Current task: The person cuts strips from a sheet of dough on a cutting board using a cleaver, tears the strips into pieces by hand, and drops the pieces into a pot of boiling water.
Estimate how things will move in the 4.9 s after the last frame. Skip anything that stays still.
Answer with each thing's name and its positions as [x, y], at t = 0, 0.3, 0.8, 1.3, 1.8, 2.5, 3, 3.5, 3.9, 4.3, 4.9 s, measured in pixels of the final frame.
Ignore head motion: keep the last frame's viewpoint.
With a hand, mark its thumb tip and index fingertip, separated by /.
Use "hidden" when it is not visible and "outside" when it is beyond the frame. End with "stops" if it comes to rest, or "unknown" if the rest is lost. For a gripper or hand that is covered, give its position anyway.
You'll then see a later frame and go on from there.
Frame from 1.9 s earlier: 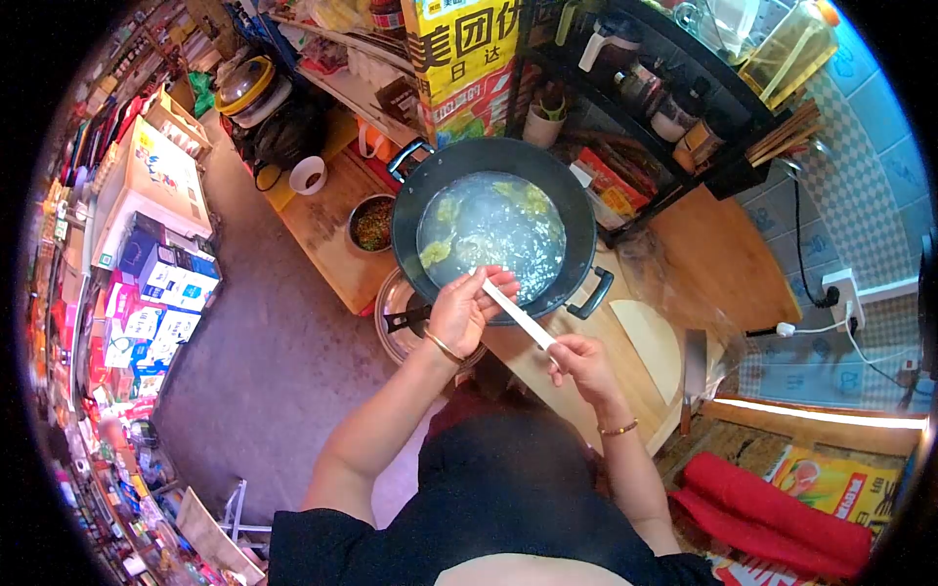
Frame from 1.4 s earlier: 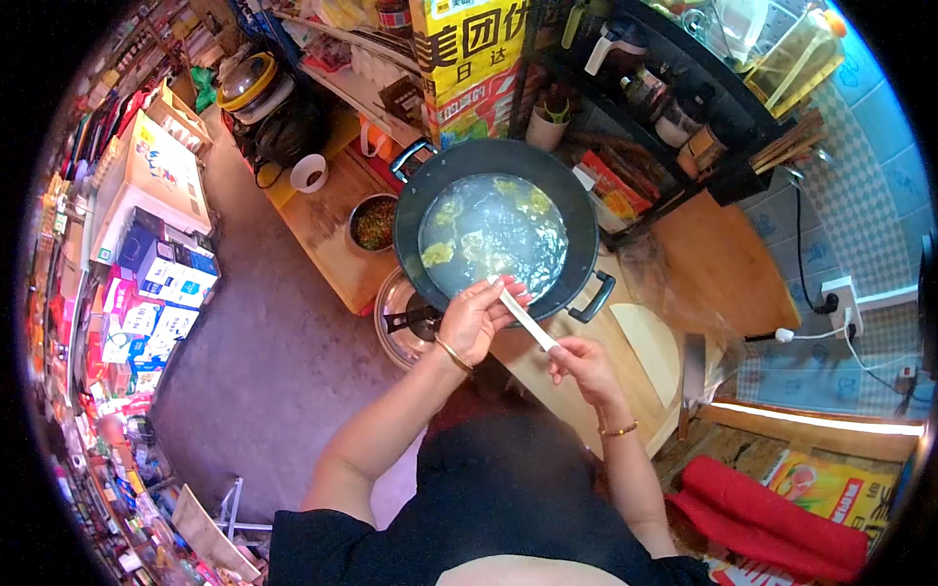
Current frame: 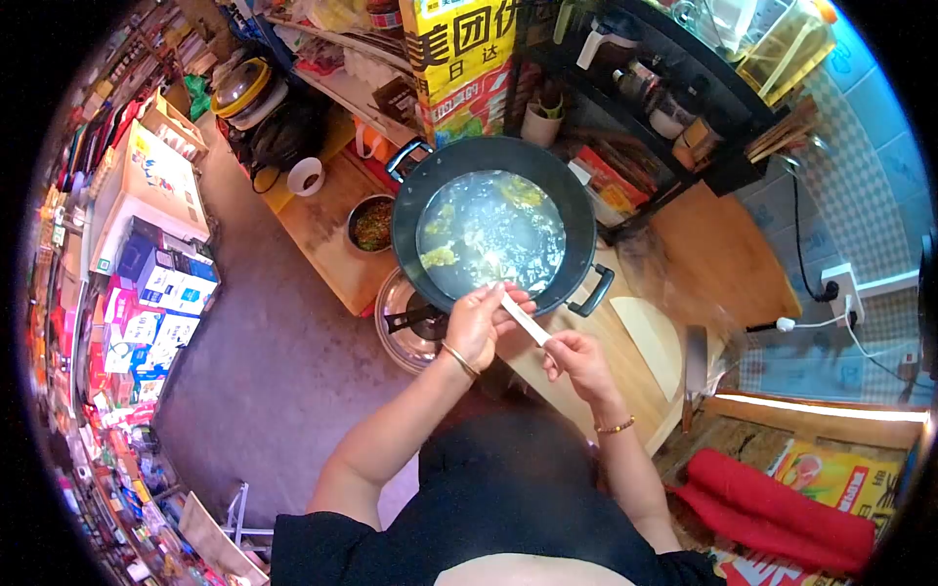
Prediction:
short white dough strip: [525, 319] [535, 333] [525, 313] [527, 317] [533, 309] [510, 261] hidden hidden hidden hidden hidden
steel cleaver with wooden handle: [695, 368] [695, 368] [695, 368] [695, 368] [695, 368] [695, 368] [695, 368] [703, 359] [660, 325] [642, 320] [640, 322]
left hand: [499, 284]/[516, 287] [524, 312]/[549, 330] [474, 263]/[496, 266] [510, 293]/[527, 294] [515, 296]/[540, 313] [488, 240]/[506, 238] [519, 293]/[526, 301] [629, 323]/[628, 306] [621, 299]/[619, 296] stops
right hand: [551, 340]/[541, 345] [546, 326]/[533, 331] [556, 335]/[547, 338] [545, 330]/[540, 332] [543, 312]/[533, 311] [538, 274]/[534, 274] [681, 373]/[690, 366] [697, 399]/[712, 380] [678, 353]/[678, 349] [663, 342]/[664, 344] [661, 344]/[664, 346]

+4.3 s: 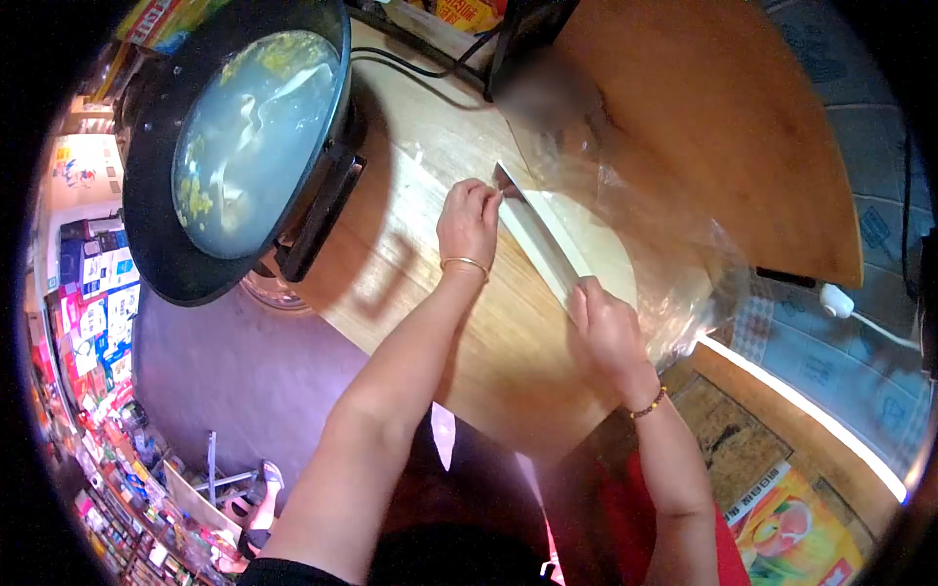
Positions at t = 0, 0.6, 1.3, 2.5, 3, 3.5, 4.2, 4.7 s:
steel cleaver with wooden handle: [545, 239] [544, 242] [552, 263] [684, 314] [672, 314] stops
long white dough strip: hidden hidden [543, 272] [543, 272] [553, 292] [497, 358] [400, 363] [400, 363]
left hand: [498, 198]/[491, 197] [498, 198]/[488, 195] [499, 201]/[491, 197] [505, 201]/[494, 193] [521, 258]/[519, 249] [387, 295]/[386, 285] [279, 399]/[285, 398] [285, 395]/[293, 394]
right hand: [581, 293]/[586, 294] [578, 296]/[587, 298] [586, 317]/[597, 321] [658, 387]/[678, 362] [604, 363]/[615, 364] [598, 404]/[599, 399] [365, 249]/[392, 225] [391, 246]/[419, 223]

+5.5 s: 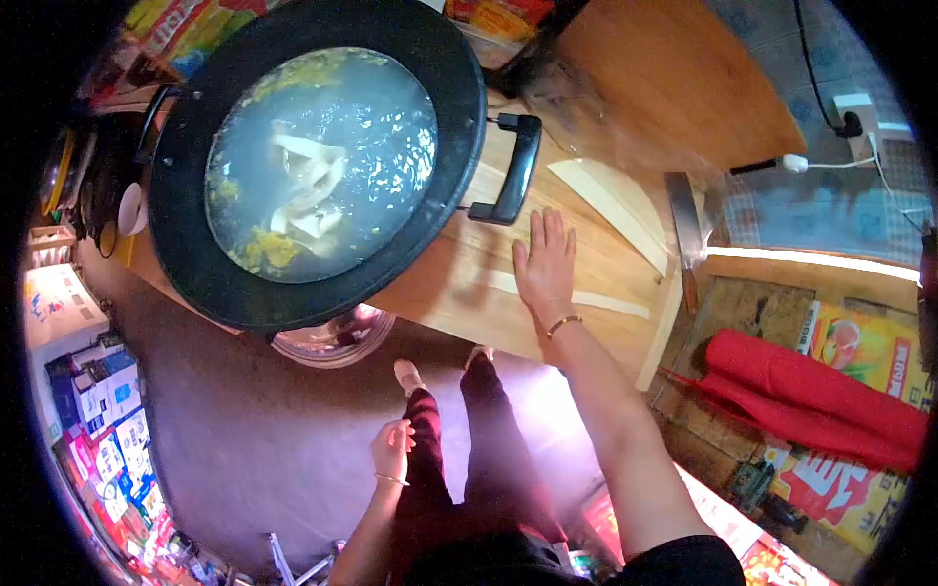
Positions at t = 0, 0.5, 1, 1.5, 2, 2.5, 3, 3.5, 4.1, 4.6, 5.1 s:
long white dough strip: [575, 297] [579, 296] [583, 293] [591, 290] [591, 291] [590, 293] [599, 295] [595, 298] [574, 295] [571, 296] [595, 304]
left hand: [402, 422]/[408, 421] [415, 417]/[420, 418] [451, 411]/[454, 410] [467, 400]/[470, 401] [475, 395]/[478, 396] [469, 392]/[473, 395] [486, 393]/[490, 395] [502, 385]/[503, 387] [460, 301]/[442, 282] [473, 275]/[462, 276] [624, 301]/[620, 272]
right hand: [520, 243]/[540, 215] [546, 253]/[560, 225] [556, 253]/[567, 224] [582, 256]/[594, 230] [602, 262]/[611, 236] [615, 266]/[627, 240] [639, 266]/[653, 242] [656, 269]/[671, 249] [663, 277]/[676, 256] [666, 302]/[670, 284] [620, 315]/[610, 319]

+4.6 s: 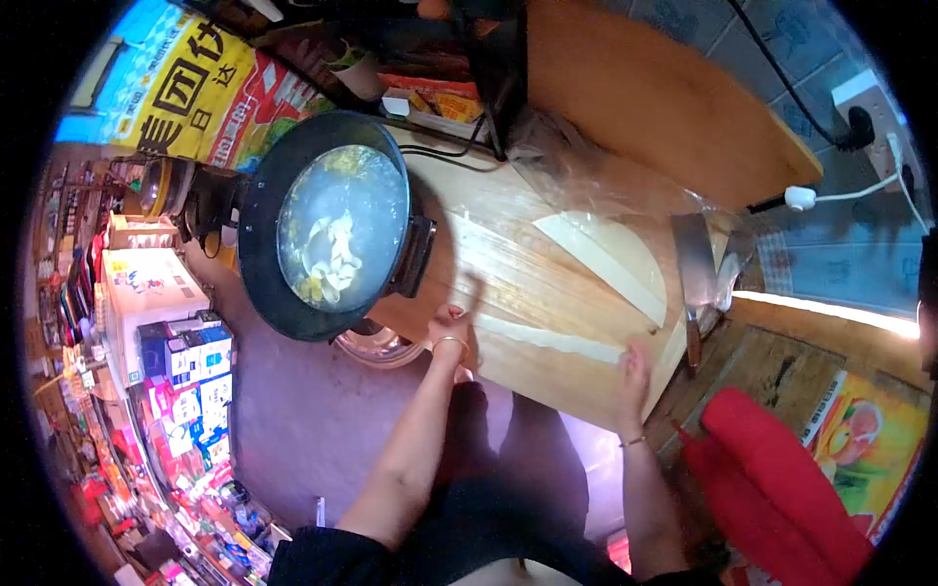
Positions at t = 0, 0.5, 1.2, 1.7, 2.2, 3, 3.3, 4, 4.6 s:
long white dough strip: [545, 338] [478, 355] [361, 371] [348, 362] [345, 356] [349, 349] [356, 339] [354, 330] [366, 319]
left hand: [464, 313]/[457, 312] [467, 358]/[467, 337] [326, 373]/[350, 363] [288, 338]/[310, 343] [266, 325]/[288, 325] [308, 326]/[333, 331] [285, 302]/[308, 300] [272, 280]/[291, 282] [284, 277]/[311, 275]
right hand: [628, 356]/[637, 338] [475, 367]/[480, 369] [340, 384]/[344, 386] [338, 379]/[342, 378] [360, 386]/[362, 387] [332, 365]/[332, 361] [363, 370]/[363, 371] [375, 371]/[377, 371] [382, 360]/[383, 361]

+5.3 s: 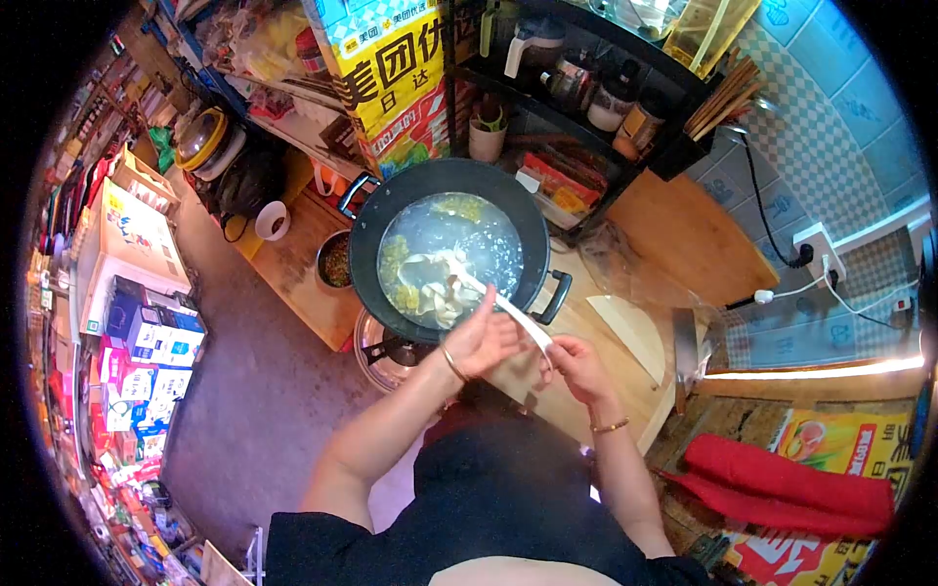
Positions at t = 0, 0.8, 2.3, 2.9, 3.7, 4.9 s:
long white dough strip: [532, 330] [533, 327] [521, 336] [523, 348] stops
left hand: [495, 293]/[526, 312] [473, 273]/[494, 276] [496, 299]/[510, 302] [499, 317]/[521, 329] [482, 310]/[497, 311] [480, 309]/[494, 307]
right hand: [550, 346]/[538, 349] [560, 356]/[548, 357] [534, 352]/[526, 357] [538, 360]/[526, 363] [531, 371]/[529, 377] [533, 370]/[529, 377]

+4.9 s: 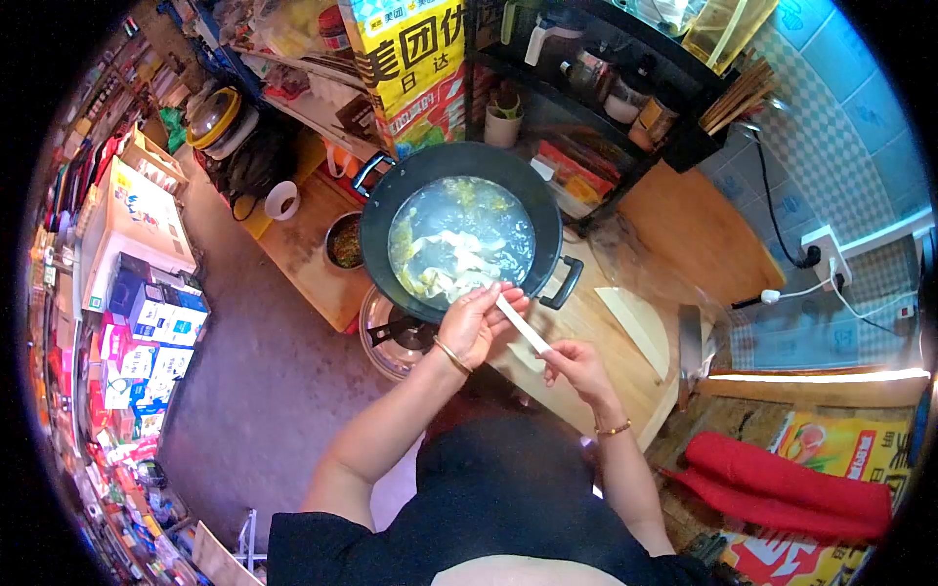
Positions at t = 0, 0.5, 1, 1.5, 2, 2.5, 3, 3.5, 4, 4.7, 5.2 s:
left hand: [493, 286]/[507, 285] [503, 297]/[520, 299] [518, 307]/[534, 311] [506, 296]/[530, 306] [485, 276]/[515, 284] [474, 279]/[490, 281] [492, 287]/[504, 287] [466, 266]/[482, 267] [496, 291]/[509, 291] [471, 274]/[485, 274] [481, 284]/[495, 286]

